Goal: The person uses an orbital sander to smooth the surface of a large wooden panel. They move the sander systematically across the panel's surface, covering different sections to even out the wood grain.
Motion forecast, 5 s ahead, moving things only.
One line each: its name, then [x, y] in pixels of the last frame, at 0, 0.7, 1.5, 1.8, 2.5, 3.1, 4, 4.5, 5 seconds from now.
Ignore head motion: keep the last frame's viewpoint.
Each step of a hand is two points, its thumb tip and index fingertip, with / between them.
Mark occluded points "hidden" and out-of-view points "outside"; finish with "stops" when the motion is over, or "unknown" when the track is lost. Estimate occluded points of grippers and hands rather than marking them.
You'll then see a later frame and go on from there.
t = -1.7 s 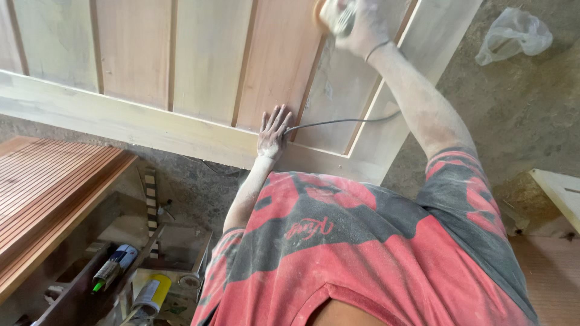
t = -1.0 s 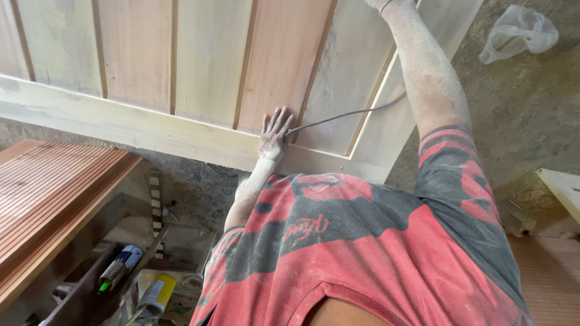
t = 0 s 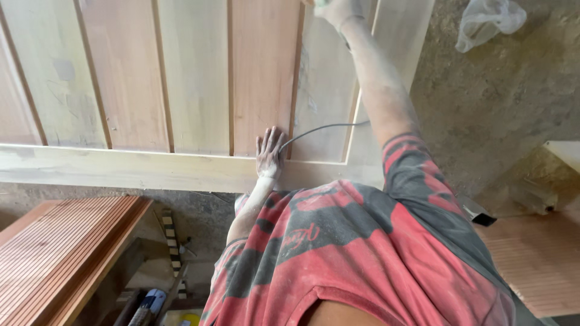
orbital sander with orange pad: [314, 3] [364, 5] [340, 100] [346, 50] [324, 86] [365, 16] [339, 95] [327, 134] [370, 1]
sander power cord: [324, 126] [329, 126] [334, 145] [341, 141] [341, 141] [354, 125] [349, 122] [325, 151] [355, 113]
left hand: [284, 149]/[283, 134] [286, 148]/[286, 134] [288, 152]/[288, 135] [290, 152]/[291, 138] [293, 154]/[295, 139] [295, 155]/[296, 140] [293, 151]/[291, 133] [294, 145]/[285, 127] [316, 142]/[313, 124]
right hand: [317, 9]/outside [358, 25]/outside [339, 116]/[357, 89] [345, 65]/[366, 31] [334, 106]/[341, 63] [362, 27]/[375, 8] unknown

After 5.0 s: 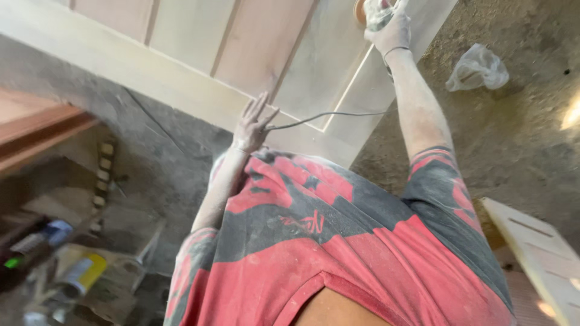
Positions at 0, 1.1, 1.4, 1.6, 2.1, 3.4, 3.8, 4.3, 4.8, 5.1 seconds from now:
orbital sander with orange pad: [374, 13] [343, 78] [332, 75] [325, 69] [310, 59] [311, 74] [328, 87] [283, 51] outside [261, 47]
sander power cord: [322, 114] [325, 133] [324, 131] [323, 128] [317, 131] [315, 130] [323, 139] [327, 134] [331, 120] [320, 128]
left hand: [274, 128]/[278, 108] [284, 122]/[280, 110] [283, 123]/[282, 119] [283, 121]/[282, 118] [283, 120]/[281, 117] [275, 122]/[268, 103] [287, 121]/[282, 100] [296, 106]/[296, 92] [301, 101]/[296, 101] [299, 113]/[300, 106]
right hand: [364, 33]/outside [342, 93]/[362, 65] [333, 90]/[348, 58] [326, 83]/[341, 51] [315, 73]/[326, 38] [317, 89]/[324, 51] [329, 103]/[342, 69] [291, 66]/[297, 24] outside [269, 63]/[275, 22]

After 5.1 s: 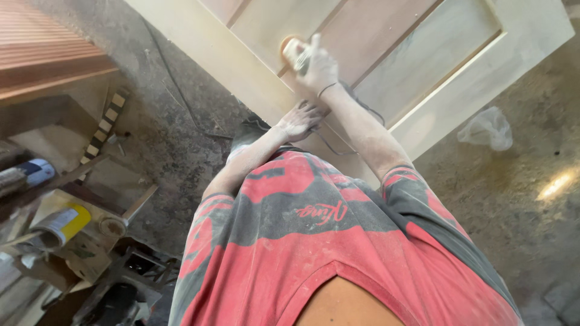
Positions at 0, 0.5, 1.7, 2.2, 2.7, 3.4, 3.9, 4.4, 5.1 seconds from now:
orbital sander with orange pad: [296, 55] [387, 18] outside outside outside outside [441, 14] outside [408, 51]
sander power cord: [333, 150] [345, 113] [358, 102] [356, 96] [356, 106] [345, 104] [341, 113] stops
left hand: [317, 130]/[319, 123] [295, 104]/[299, 85] [295, 107]/[302, 89] [292, 104]/[299, 87] [291, 102]/[299, 86] [288, 101]/[294, 86] [287, 102]/[293, 86] [285, 99]/[291, 84] [287, 99]/[290, 78]
right hand: [300, 72]/[319, 35] [380, 34]/[403, 12] outside outside [427, 15]/outside [419, 8]/outside [449, 3]/[465, 11] [410, 10]/outside [390, 66]/[433, 55]

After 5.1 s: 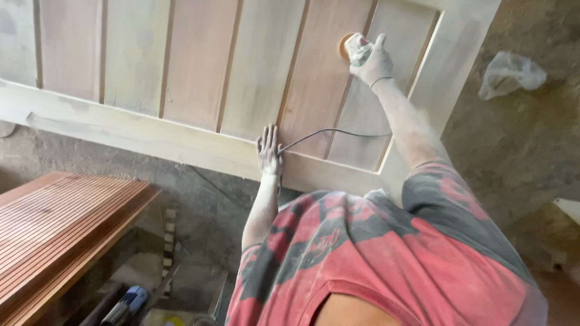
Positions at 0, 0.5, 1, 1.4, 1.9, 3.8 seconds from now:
orbital sander with orange pad: [356, 50] [336, 97] [350, 65] [323, 136] [358, 80] [347, 56]
sander power cord: [330, 129] [330, 142] [328, 132] [310, 158] [352, 166] [353, 158]
left hand: [279, 147]/[273, 130] [287, 146]/[270, 126] [288, 146]/[273, 129] [276, 149]/[277, 135] [309, 163]/[290, 140] [315, 155]/[301, 132]
right hand: [350, 70]/[380, 37] [345, 116]/[353, 78] [344, 78]/[355, 57] [332, 147]/[334, 114] [357, 97]/[375, 67] [346, 69]/[355, 46]

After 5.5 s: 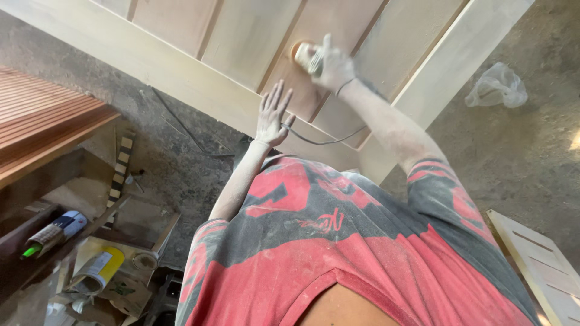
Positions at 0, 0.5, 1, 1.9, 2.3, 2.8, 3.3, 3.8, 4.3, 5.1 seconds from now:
orbital sander with orange pad: [308, 58] hidden hidden outside [360, 23] [354, 37] [334, 52] [309, 67] [312, 46] [287, 89]
sander power cord: [324, 143] [350, 105] [356, 106] [354, 99] [334, 108] [331, 115] [287, 128] [285, 128] [286, 127] [266, 133]
left hand: [294, 117]/[289, 89] [299, 114]/[304, 98] [299, 114]/[304, 97] [297, 112]/[296, 90] [294, 109]/[292, 85] [283, 113]/[285, 101] [229, 109]/[228, 114] [242, 106]/[236, 118] [240, 120]/[236, 129] [225, 114]/[218, 120]

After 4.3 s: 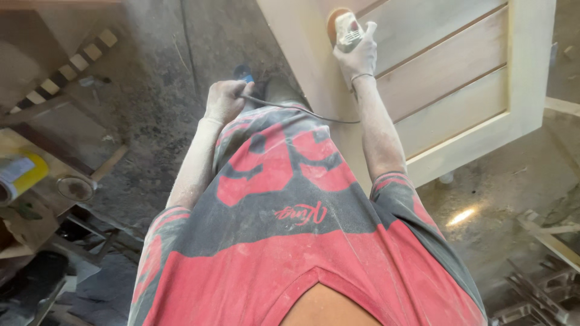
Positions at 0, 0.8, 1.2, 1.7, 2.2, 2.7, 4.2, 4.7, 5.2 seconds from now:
orbital sander with orange pad: [346, 30] [305, 67] [271, 47] [301, 85] [259, 41] outside hidden outside hidden
sander power cord: [299, 109] [276, 110] [254, 105] [273, 112] [248, 100] [256, 67] [264, 48] [276, 60] [282, 42]
left hand: [252, 88]/[244, 96] [237, 77]/[227, 81] [218, 64]/[209, 70] [245, 86]/[245, 42] [219, 54]/[215, 13] [201, 52]/[205, 26] [196, 52]/[204, 23] [212, 48]/[239, 34] [204, 48]/[235, 36]
right hand: [337, 50]/[365, 27] [301, 80]/[324, 55] [270, 63]/[292, 33] [296, 99]/[315, 73] [258, 58]/[280, 27] [284, 13]/outside unknown

